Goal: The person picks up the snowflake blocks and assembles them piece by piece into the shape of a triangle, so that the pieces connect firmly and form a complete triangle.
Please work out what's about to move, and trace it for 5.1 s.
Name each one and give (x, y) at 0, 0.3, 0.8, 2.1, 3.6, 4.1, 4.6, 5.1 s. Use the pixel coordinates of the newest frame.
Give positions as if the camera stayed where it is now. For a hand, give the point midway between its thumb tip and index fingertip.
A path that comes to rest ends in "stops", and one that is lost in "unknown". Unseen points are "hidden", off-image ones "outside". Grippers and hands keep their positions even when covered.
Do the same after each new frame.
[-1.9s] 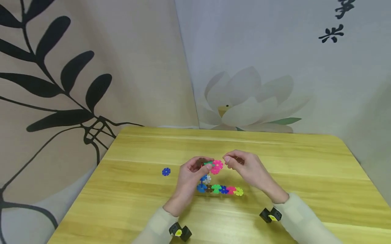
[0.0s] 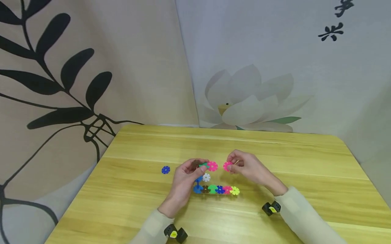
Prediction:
multicolored snowflake block chain: (209, 184) (212, 183) (217, 184) (221, 183) (217, 179) (209, 176) (199, 173) (194, 177)
pink snowflake block: (228, 167) (232, 168) (235, 172) (236, 175) (228, 173) (218, 168) (204, 164) (200, 168)
left hand: (202, 165) (205, 165) (210, 166) (218, 169) (218, 172) (206, 167) (192, 163) (187, 166)
right hand: (224, 165) (230, 166) (233, 170) (232, 170) (223, 169) (225, 161) (224, 156) (208, 159)

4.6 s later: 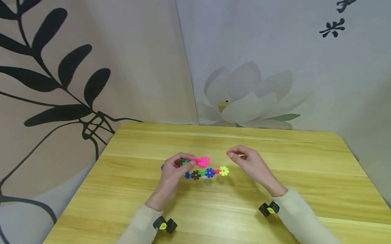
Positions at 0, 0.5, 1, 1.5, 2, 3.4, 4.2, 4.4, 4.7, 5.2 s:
multicolored snowflake block chain: (199, 171) (193, 174) (188, 176) (186, 177) (193, 177) (210, 176) (215, 178) stops
pink snowflake block: (204, 162) (200, 165) (193, 167) (191, 168) (198, 167) (217, 165) (222, 167) stops
pink snowflake block: hidden hidden (201, 164) (202, 164) (210, 157) (228, 163) (232, 167) stops
left hand: (192, 161) (187, 164) (181, 166) (179, 167) (187, 166) (206, 164) (212, 166) stops
right hand: (224, 154) (208, 156) (198, 160) (197, 165) (206, 159) (222, 165) (226, 167) stops

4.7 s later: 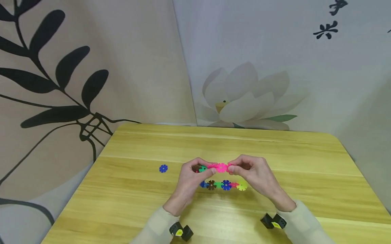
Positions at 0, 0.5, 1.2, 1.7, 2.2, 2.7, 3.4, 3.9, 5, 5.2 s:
multicolored snowflake block chain: (214, 180) (214, 177) (208, 178) (201, 180) (197, 181) (194, 183) (194, 184) (199, 182) (207, 181) (208, 180)
pink snowflake block: (221, 167) (221, 167) (215, 166) (207, 167) (204, 169) (201, 170) (201, 171) (204, 169) (212, 171) (213, 171)
pink snowflake block: (230, 167) (229, 167) (224, 166) (215, 167) (212, 169) (210, 171) (209, 172) (213, 169) (222, 170) (223, 170)
white snowflake block: (203, 175) (203, 175) (203, 175) (203, 175) (203, 175) (203, 175) (206, 176) (220, 170) (232, 169) (233, 170)
left hand: (211, 168) (211, 167) (204, 164) (196, 164) (192, 167) (189, 168) (189, 170) (192, 168) (202, 169) (203, 169)
right hand: (224, 169) (223, 169) (223, 160) (219, 159) (208, 164) (201, 172) (202, 176) (215, 169) (228, 168) (228, 168)

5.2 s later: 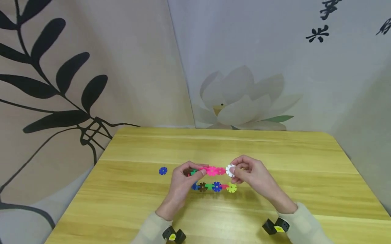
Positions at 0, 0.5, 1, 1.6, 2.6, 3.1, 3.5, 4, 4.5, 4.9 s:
multicolored snowflake block chain: (207, 181) (207, 181) (211, 180) (214, 180) (211, 183) (211, 186) (211, 185) (211, 186) (209, 188) (201, 189)
pink snowflake block: (221, 171) (221, 172) (224, 170) (226, 170) (224, 173) (223, 177) (223, 174) (225, 175) (221, 175) (213, 176)
white snowflake block: (231, 170) (230, 171) (232, 169) (234, 170) (231, 174) (229, 179) (230, 176) (231, 176) (226, 176) (219, 176)
right hand: (226, 168) (226, 169) (228, 167) (229, 167) (230, 162) (222, 175) (222, 173) (223, 173) (219, 172) (212, 164)

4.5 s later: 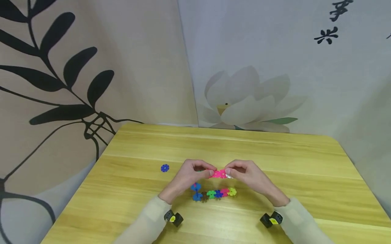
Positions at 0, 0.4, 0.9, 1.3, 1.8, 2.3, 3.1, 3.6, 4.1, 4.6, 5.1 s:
multicolored snowflake block chain: (211, 186) (203, 187) (196, 192) (195, 198) (196, 199) (200, 198) (203, 195) (207, 190) (209, 186) stops
pink snowflake block: (218, 174) (209, 175) (202, 181) (202, 188) (203, 189) (207, 188) (210, 184) (213, 179) (214, 174) stops
pink snowflake block: (223, 174) (215, 175) (209, 182) (210, 190) (210, 190) (214, 189) (217, 184) (221, 179) (221, 173) stops
white snowflake block: (229, 175) (222, 175) (217, 182) (217, 192) (218, 191) (223, 191) (225, 185) (229, 178) (228, 173) stops
dark blue snowflake block: (165, 167) (165, 167) (165, 167) (165, 167) (166, 167) (187, 164) (209, 163) (226, 158) (237, 160) (239, 166) (238, 168)
left hand: (211, 171) (202, 172) (196, 179) (195, 186) (196, 186) (200, 185) (204, 181) (207, 176) (207, 172) (207, 170) (210, 170)
right hand: (221, 171) (215, 163) (193, 159) (174, 166) (168, 170) (182, 164) (204, 162) (221, 158) (232, 160) (236, 166) (233, 167)

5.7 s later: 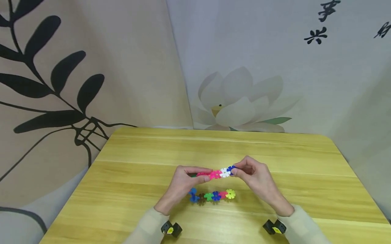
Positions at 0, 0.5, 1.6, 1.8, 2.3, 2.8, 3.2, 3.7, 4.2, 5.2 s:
multicolored snowflake block chain: (208, 188) (209, 187) (207, 183) (208, 180) (211, 177) (215, 178) (217, 180) (218, 183) stops
pink snowflake block: (210, 176) (210, 174) (206, 168) (205, 165) (204, 162) (209, 167) (210, 170) (209, 178) (207, 176) (211, 177)
pink snowflake block: (217, 174) (217, 173) (211, 165) (210, 162) (210, 159) (215, 163) (214, 166) (210, 172) (210, 170) (214, 171)
white snowflake block: (225, 173) (224, 171) (218, 162) (217, 158) (216, 154) (221, 158) (219, 161) (211, 165) (211, 163) (215, 165)
dark blue snowflake block: (232, 170) (231, 168) (225, 157) (224, 153) (222, 147) (227, 153) (225, 155) (213, 158) (214, 156) (217, 158)
left hand: (208, 174) (208, 172) (202, 167) (201, 165) (200, 162) (202, 165) (203, 169) (203, 170) (203, 161) (208, 161)
right hand: (229, 170) (228, 169) (233, 172) (232, 176) (231, 175) (231, 175) (230, 172) (228, 169) (224, 168) (221, 169)

